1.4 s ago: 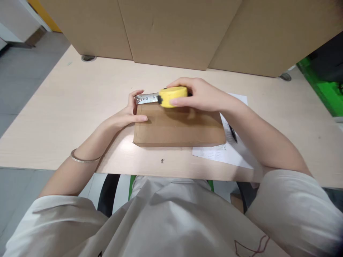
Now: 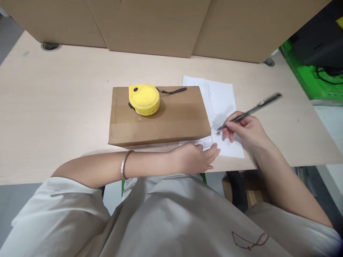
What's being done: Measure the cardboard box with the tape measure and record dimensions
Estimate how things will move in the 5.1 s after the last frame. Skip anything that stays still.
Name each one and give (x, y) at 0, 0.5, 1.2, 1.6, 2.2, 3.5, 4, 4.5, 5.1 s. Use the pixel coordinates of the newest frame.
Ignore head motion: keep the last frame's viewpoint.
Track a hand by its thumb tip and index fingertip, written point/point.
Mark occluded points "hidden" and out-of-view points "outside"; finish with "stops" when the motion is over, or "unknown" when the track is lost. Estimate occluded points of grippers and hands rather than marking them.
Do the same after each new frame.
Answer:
black pen: (250, 112) (252, 129) (251, 129) (252, 129) (254, 128) (257, 129) stops
left hand: (212, 166)/(217, 151) (217, 168)/(216, 149) (215, 165)/(214, 144) stops
right hand: (223, 121)/(228, 125) (209, 134)/(223, 134) (211, 136)/(223, 138) (211, 135)/(224, 138) (211, 135)/(226, 137) (216, 136)/(228, 138) stops

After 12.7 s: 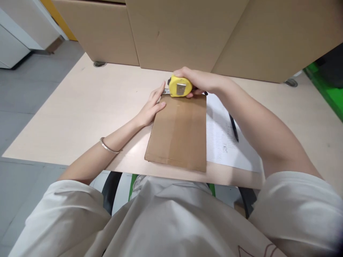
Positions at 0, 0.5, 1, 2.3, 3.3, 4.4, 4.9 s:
yellow tape measure: hidden (224, 95) (222, 94) (212, 76) (149, 94) (245, 105) (239, 109)
left hand: (167, 104)/(168, 84) (166, 103)/(168, 86) (166, 103)/(167, 85) (141, 141)/(143, 126) unknown

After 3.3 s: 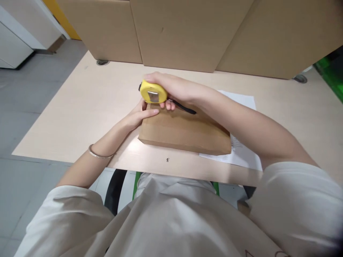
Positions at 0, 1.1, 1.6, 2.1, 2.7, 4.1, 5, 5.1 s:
yellow tape measure: (153, 92) (251, 103) (245, 107) (208, 101) (167, 106) (162, 105) stops
black pen: (240, 124) (240, 124) (240, 124) (240, 124) hidden (282, 146) stops
right hand: (142, 78)/(153, 100) (243, 92)/(247, 102) (242, 97)/(243, 112) (198, 100)/(205, 101) (163, 119)/(165, 100) (231, 145)/(246, 148) stops

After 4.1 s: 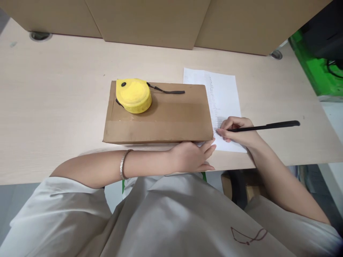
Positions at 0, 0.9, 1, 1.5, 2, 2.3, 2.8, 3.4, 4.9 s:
black pen: (258, 128) (260, 127) (258, 127) (259, 127) (261, 126) (261, 127) (262, 128) (265, 126) (265, 127)
right hand: (212, 132)/(226, 134) (214, 131)/(227, 135) (213, 132)/(227, 135) (215, 132)/(228, 135) (214, 132)/(227, 135) (216, 132)/(228, 135) (218, 131)/(229, 135) stops

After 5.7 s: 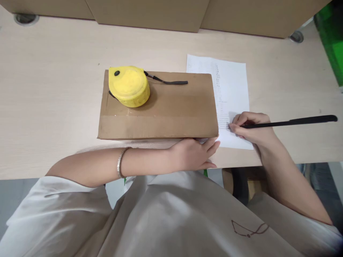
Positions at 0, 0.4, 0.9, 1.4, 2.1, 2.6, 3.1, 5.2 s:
brown cardboard box: (159, 105) (159, 105) (159, 105) (159, 105) (159, 105) (159, 105) (129, 96) hidden
yellow tape measure: (130, 86) (130, 86) (130, 86) (130, 86) (173, 76) (248, 82) (204, 32) outside
black pen: (283, 124) (283, 123) (236, 94) (216, 95) (227, 114) stops
left hand: (215, 164)/(218, 143) (215, 162)/(218, 143) (215, 165)/(219, 142) (214, 164)/(222, 147) (79, 82)/(84, 77) (98, 84)/(104, 80) unknown
right hand: (227, 127)/(239, 132) (228, 126)/(240, 131) (223, 102)/(244, 123) (213, 97)/(224, 108) (157, 95)/(169, 73) (248, 64)/(209, 79) outside/(170, 30) outside

